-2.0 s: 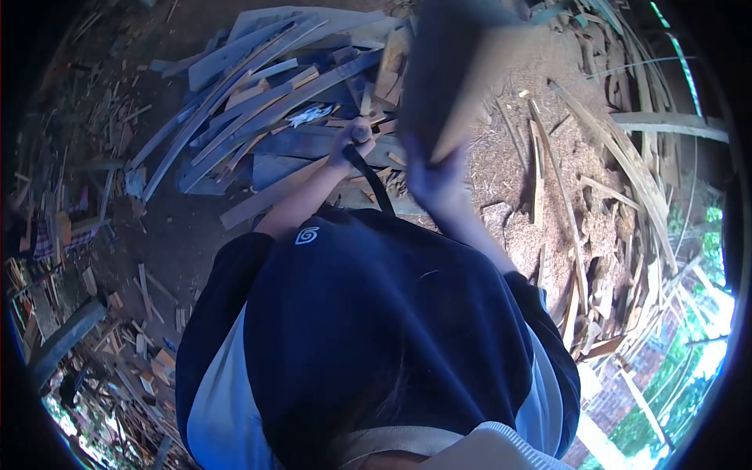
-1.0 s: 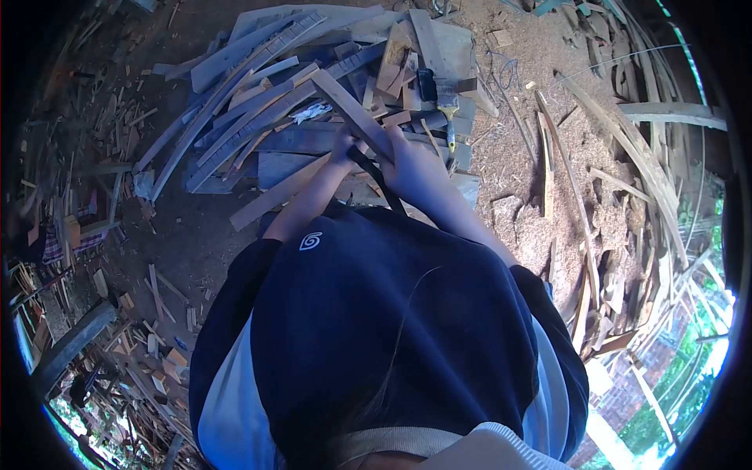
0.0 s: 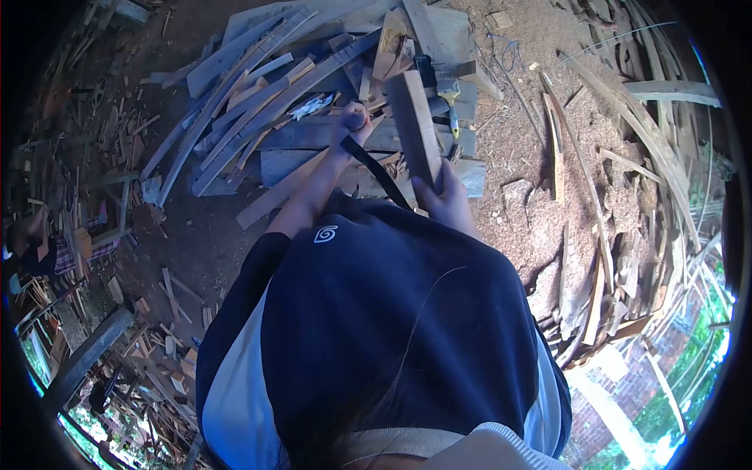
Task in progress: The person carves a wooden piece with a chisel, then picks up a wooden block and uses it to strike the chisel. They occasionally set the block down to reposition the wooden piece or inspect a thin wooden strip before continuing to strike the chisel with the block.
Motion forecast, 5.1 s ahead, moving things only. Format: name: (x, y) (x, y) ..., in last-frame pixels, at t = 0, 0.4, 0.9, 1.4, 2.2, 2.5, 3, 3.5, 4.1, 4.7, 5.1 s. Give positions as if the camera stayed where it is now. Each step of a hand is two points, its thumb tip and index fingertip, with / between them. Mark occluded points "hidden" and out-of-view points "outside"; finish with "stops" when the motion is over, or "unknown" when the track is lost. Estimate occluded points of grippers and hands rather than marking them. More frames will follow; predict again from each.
rectangular wooden block: (415, 129) (408, 183) (421, 196) (427, 203) (432, 208) (430, 208) (430, 210) (422, 158) (357, 114) (360, 65) (372, 118)
wooden-handled chisel: (355, 120) (314, 122) (300, 142) (321, 142) (333, 138) (332, 140) (334, 140) (349, 133) (344, 132) (354, 121) (351, 121)
left hand: (371, 121)/(366, 118) (340, 122)/(335, 117) (307, 140)/(303, 134) (345, 141)/(341, 136) (353, 134)/(348, 130) (352, 133)/(348, 131) (355, 134)/(350, 130) (368, 133)/(364, 127) (365, 132)/(360, 122) (372, 123)/(365, 118) (366, 128)/(363, 120)
right hand: (417, 177)/(429, 169) (418, 215)/(429, 209) (432, 226)/(442, 218) (437, 232)/(444, 226) (441, 236)/(448, 229) (440, 236)/(448, 229) (441, 238)/(447, 230) (432, 206)/(442, 194) (382, 167)/(394, 136) (391, 139)/(408, 100) (393, 161)/(404, 144)

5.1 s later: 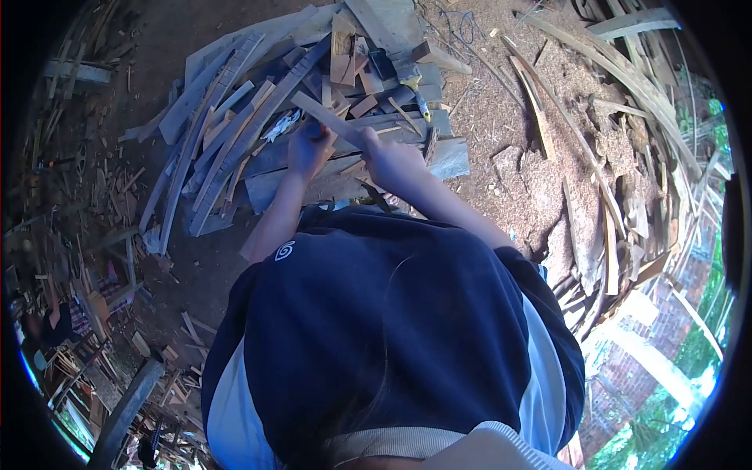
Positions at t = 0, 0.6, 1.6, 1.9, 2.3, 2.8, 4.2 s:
rectangular wooden block: (333, 122) (372, 162) (376, 167) (377, 168) (379, 167) (368, 145) (303, 116)
wooden-handled chisel: (317, 130) (272, 150) (294, 147) (303, 144) (309, 146) (311, 150) (313, 133)
left hand: (333, 134)/(329, 127) (291, 140)/(288, 136) (314, 141)/(308, 136) (321, 137)/(316, 132) (327, 139)/(322, 133) (330, 144)/(325, 137) (333, 132)/(326, 128)
right hand: (362, 159)/(370, 140) (388, 187)/(396, 176) (393, 191)/(400, 184) (395, 189)/(402, 182) (398, 186)/(405, 179) (386, 170)/(394, 161) (346, 144)/(352, 129)

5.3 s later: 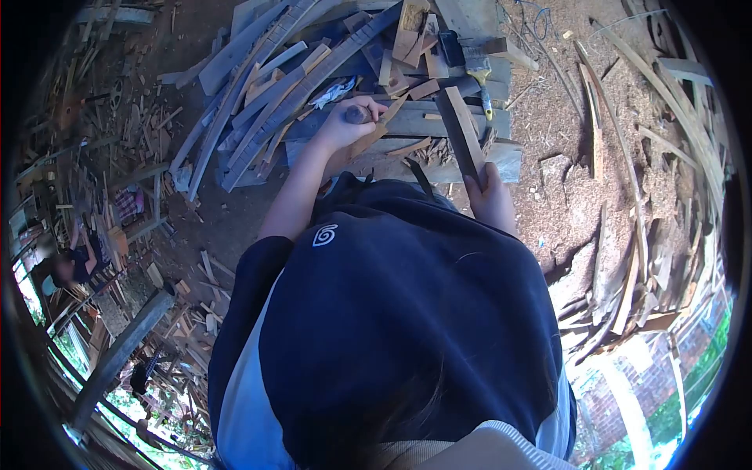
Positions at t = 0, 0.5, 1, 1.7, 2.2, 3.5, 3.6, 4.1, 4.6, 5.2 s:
rectangular wooden block: (462, 133) (452, 147) (426, 110) (360, 102) (362, 79) (422, 92) (447, 105) (444, 127) (435, 136) (419, 129)
wooden-handled chisel: (357, 115) (368, 118) (380, 117) (372, 114) (381, 109) (368, 103) (356, 106) (312, 116) (317, 120) (317, 120)
curved wooden plank: (356, 143) (356, 143) (356, 143) (356, 143) (356, 143) (356, 143) (356, 143) (356, 143) (356, 143) (336, 161)
left hand: (373, 125)/(374, 120) (381, 129)/(382, 124) (390, 132)/(389, 126) (385, 122)/(384, 118) (389, 125)/(389, 117) (384, 118)/(380, 113) (366, 116)/(361, 110) (289, 114)/(306, 105) (367, 115)/(357, 117) (402, 163)/(395, 135)
right hand: (469, 177)/(484, 179) (463, 186)/(475, 182) (444, 165)/(457, 156) (408, 156)/(416, 133) (402, 138)/(415, 121) (432, 139)/(446, 133) (448, 147)/(461, 144) (442, 156)/(454, 155) (434, 162)/(439, 164) (439, 121)/(424, 140)

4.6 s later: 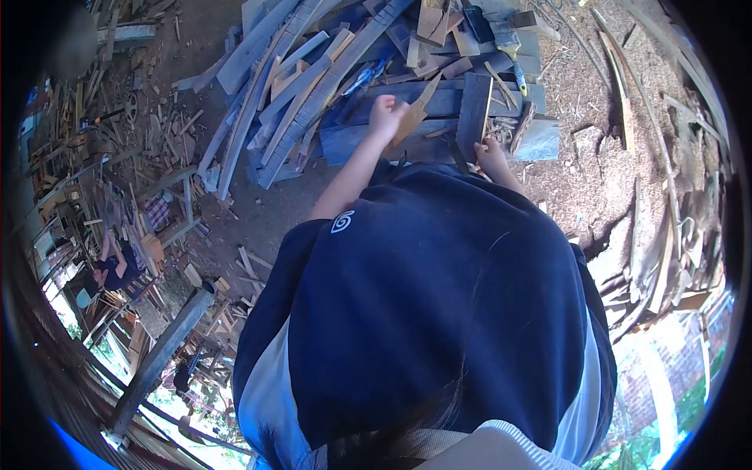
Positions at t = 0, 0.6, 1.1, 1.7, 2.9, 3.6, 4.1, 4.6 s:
curved wooden plank: (405, 123) (382, 150) (374, 189) (352, 200) (356, 187) (368, 193) (373, 177) (323, 201)
left hand: (402, 99)/(391, 100) (451, 147)/(441, 119) (457, 191)/(450, 160) (424, 168)/(417, 149) (436, 175)/(424, 143) (428, 154)/(406, 140) (433, 150)/(410, 137) (329, 210)/(383, 148)
right hand: (475, 142)/(480, 144) (488, 102)/(472, 122) (508, 130)/(478, 147) (475, 98)/(493, 69) (500, 83)/(496, 129) (461, 141)/(462, 122) (474, 147)/(472, 114) (476, 150)/(478, 125)

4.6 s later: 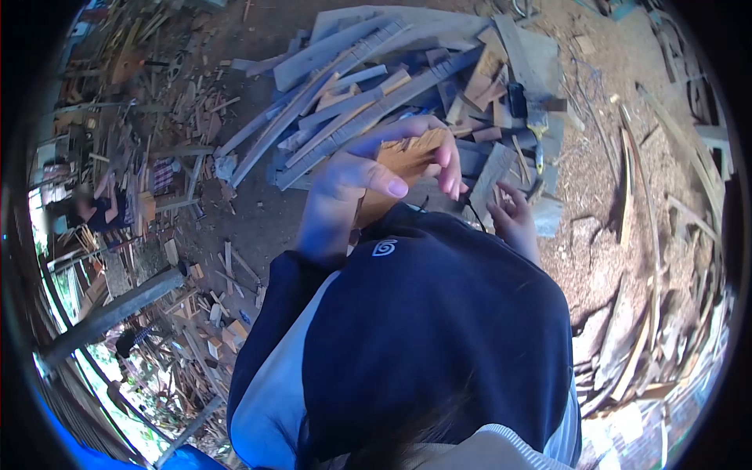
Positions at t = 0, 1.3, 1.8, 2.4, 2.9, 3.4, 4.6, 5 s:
rectangular wooden block: (489, 180) (489, 180) (489, 180) (501, 180) (456, 191) (480, 203) (513, 228) (506, 223)
curved wooden plank: (382, 188) (432, 169) (444, 175) (444, 186) (433, 191) (442, 200) (374, 230) (441, 203)
left hand: (394, 191)/(447, 160) (438, 179)/(430, 159) (447, 186)/(438, 162) (446, 196)/(438, 173) (434, 200)/(428, 179) (444, 210)/(438, 188) (449, 217)/(449, 199) (456, 196)/(456, 184)
right hand: (490, 204)/(496, 184) (537, 218)/(545, 208) (523, 219)/(529, 217) (471, 196)/(500, 192) (452, 213)/(462, 205) (472, 224)/(480, 219) (493, 233)/(502, 237) (492, 223)/(499, 227)

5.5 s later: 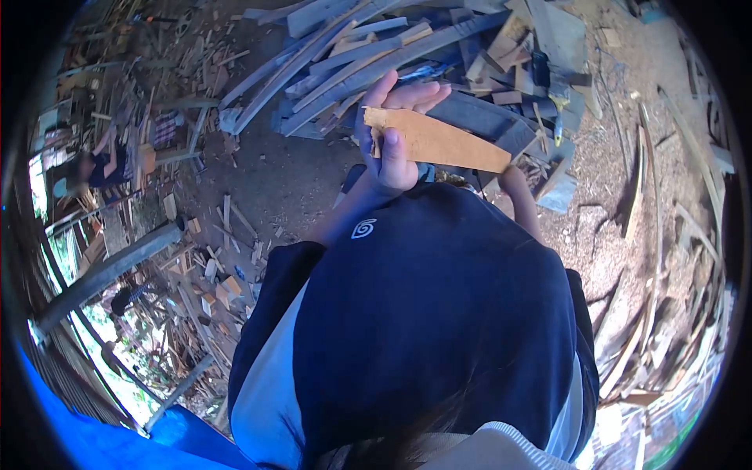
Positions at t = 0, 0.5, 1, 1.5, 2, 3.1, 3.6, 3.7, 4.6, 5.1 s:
curved wooden plank: (441, 140) (432, 103) (455, 136) (459, 105) (466, 110) (501, 112) (496, 126) (501, 128) (469, 178) (431, 175)
left hand: (394, 135)/(388, 69) (300, 85)/(304, 55) (359, 114)/(359, 114) (327, 90)/(346, 78) (299, 94)/(324, 74) (428, 113)/(418, 122) (429, 123)/(409, 129) (437, 124)/(416, 128) (443, 149)/(422, 155) (432, 177)/(418, 171)
right hand: (497, 173)/(503, 169) (553, 152)/(557, 126) (542, 159)/(546, 153) (590, 141)/(567, 120) (605, 137)/(574, 117) (595, 108)/(562, 82) (585, 113)/(556, 104) (592, 127)/(563, 108) (507, 187)/(516, 203) (518, 233)/(514, 220)

